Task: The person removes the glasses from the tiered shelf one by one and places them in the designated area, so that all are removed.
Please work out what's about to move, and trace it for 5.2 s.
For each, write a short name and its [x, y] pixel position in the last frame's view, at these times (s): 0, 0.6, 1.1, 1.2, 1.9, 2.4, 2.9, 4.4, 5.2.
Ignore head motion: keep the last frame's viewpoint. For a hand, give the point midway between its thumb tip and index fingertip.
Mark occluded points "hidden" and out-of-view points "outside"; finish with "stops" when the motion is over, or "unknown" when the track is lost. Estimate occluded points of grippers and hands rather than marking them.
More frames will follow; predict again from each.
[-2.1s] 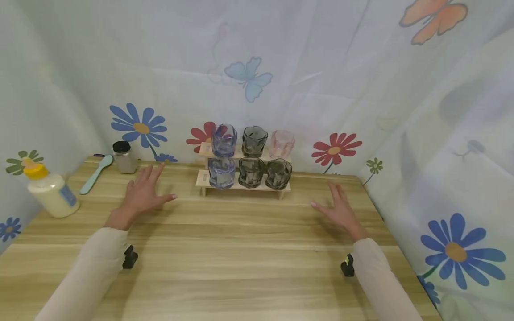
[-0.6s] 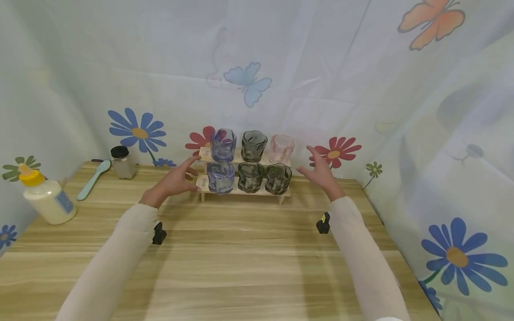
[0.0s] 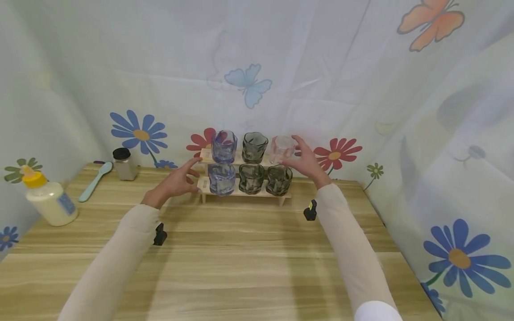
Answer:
pink glass tumbler: [282, 150] [282, 149] [282, 150] [282, 150] [282, 149] [283, 149] [285, 147] [305, 155] [314, 173]
right hand: [281, 148] [273, 147] [270, 147] [270, 147] [270, 148] [271, 147] [276, 145] [294, 152] [304, 168]

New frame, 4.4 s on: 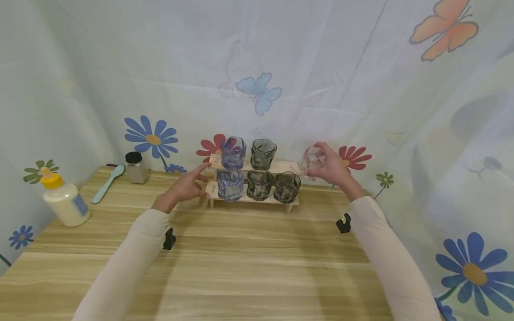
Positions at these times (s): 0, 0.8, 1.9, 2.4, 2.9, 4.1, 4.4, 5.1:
pink glass tumbler: [314, 161] [324, 181] [321, 210] [315, 218] [310, 221] [312, 223] [309, 228] [309, 228]
right hand: [303, 159] [312, 175] [310, 205] [305, 213] [302, 219] [302, 218] [305, 204] [293, 177]

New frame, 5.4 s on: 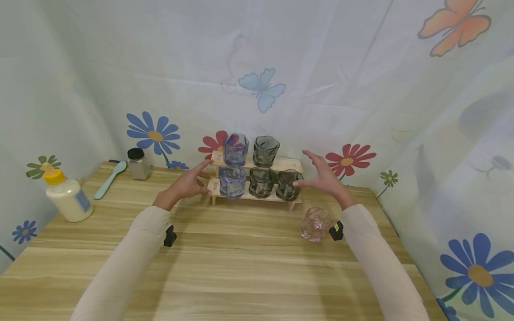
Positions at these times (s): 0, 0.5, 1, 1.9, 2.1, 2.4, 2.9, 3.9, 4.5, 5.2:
smoky green glass tumbler: [266, 151] [266, 151] [266, 151] [265, 151] [265, 151] [265, 151] [265, 151] hidden [276, 149] [286, 152]
right hand: [293, 167] [281, 155] [270, 149] [258, 146] stops

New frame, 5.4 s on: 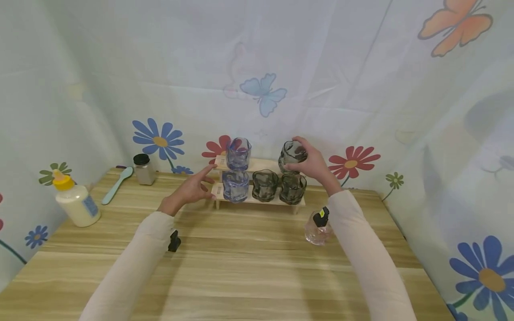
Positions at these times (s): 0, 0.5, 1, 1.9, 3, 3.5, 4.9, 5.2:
smoky green glass tumbler: [293, 157] [303, 161] [313, 168] [333, 184] [350, 206] [352, 213] [347, 224] [348, 224]
right hand: [283, 152] [292, 156] [302, 164] [323, 179] [341, 199] [342, 207] [336, 220] [336, 220]

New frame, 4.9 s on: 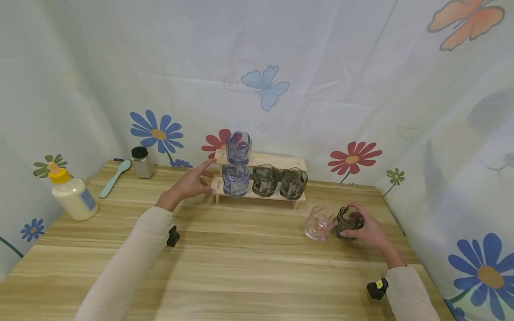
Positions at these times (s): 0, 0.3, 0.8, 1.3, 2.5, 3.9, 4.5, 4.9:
right hand: [337, 216] [337, 216] [338, 215] [341, 205] [296, 167] [246, 148] [236, 146] [230, 146]

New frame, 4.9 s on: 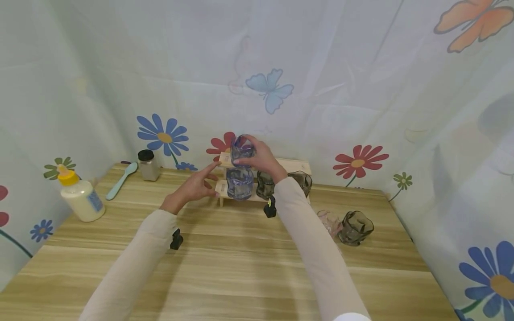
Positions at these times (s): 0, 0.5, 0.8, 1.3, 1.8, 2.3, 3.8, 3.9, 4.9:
blue glass tumbler: [243, 151] [243, 150] [242, 150] [243, 150] [243, 150] [243, 147] [272, 152] [276, 154] [303, 165]
right hand: [234, 149] [233, 148] [232, 148] [232, 146] [232, 146] [232, 143] [261, 148] [264, 149] [291, 159]

